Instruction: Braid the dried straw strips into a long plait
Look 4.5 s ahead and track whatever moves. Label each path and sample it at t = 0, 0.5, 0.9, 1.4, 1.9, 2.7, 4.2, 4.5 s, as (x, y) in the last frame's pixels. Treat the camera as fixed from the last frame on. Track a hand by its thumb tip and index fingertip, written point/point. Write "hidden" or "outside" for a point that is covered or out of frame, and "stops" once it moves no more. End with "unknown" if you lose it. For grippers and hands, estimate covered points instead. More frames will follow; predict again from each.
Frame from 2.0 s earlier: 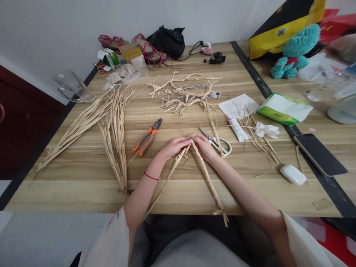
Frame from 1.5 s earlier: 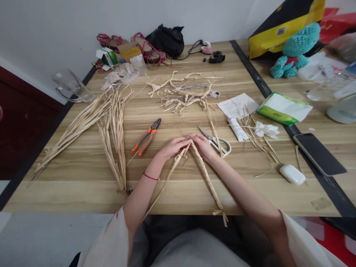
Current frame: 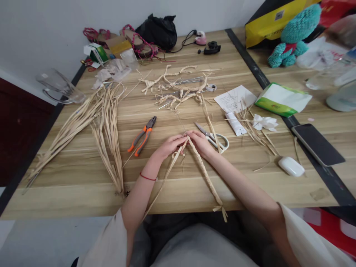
braided straw plait with loose ends: (201, 166) (201, 166) (200, 166) (200, 167) (199, 168) (198, 173) (195, 175) (195, 174)
left hand: (188, 140)/(187, 144) (187, 143)/(186, 145) (186, 141)/(184, 143) (185, 142)/(184, 145) (186, 142)/(186, 149) (150, 123)/(157, 135) (183, 139)/(185, 135) (183, 141)/(187, 133)
right hand: (187, 133)/(186, 136) (187, 133)/(187, 135) (188, 133)/(187, 136) (187, 134)/(187, 136) (186, 137)/(186, 139) (182, 142)/(182, 146) stops

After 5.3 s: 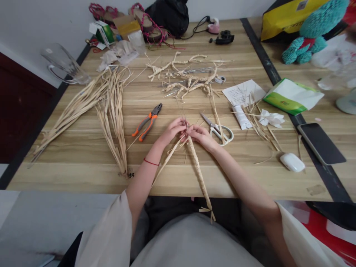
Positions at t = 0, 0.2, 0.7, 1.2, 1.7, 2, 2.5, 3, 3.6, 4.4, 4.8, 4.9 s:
braided straw plait with loose ends: (196, 164) (196, 171) (201, 191) (205, 191) (206, 190) (206, 189) (205, 191) (207, 189) stops
left hand: (187, 128)/(188, 125) (190, 136)/(191, 130) (192, 159)/(197, 155) (189, 162)/(196, 153) (196, 165)/(201, 157) (196, 166)/(200, 159) (196, 166)/(199, 162) (195, 166)/(197, 161) (196, 167)/(198, 163) (198, 168)/(200, 166) stops
right hand: (187, 132)/(189, 134) (189, 138)/(191, 140) (194, 156)/(194, 158) (203, 159)/(201, 154) (204, 160)/(202, 153) (203, 161)/(202, 154) (201, 161)/(199, 154) (204, 159)/(203, 153) stops

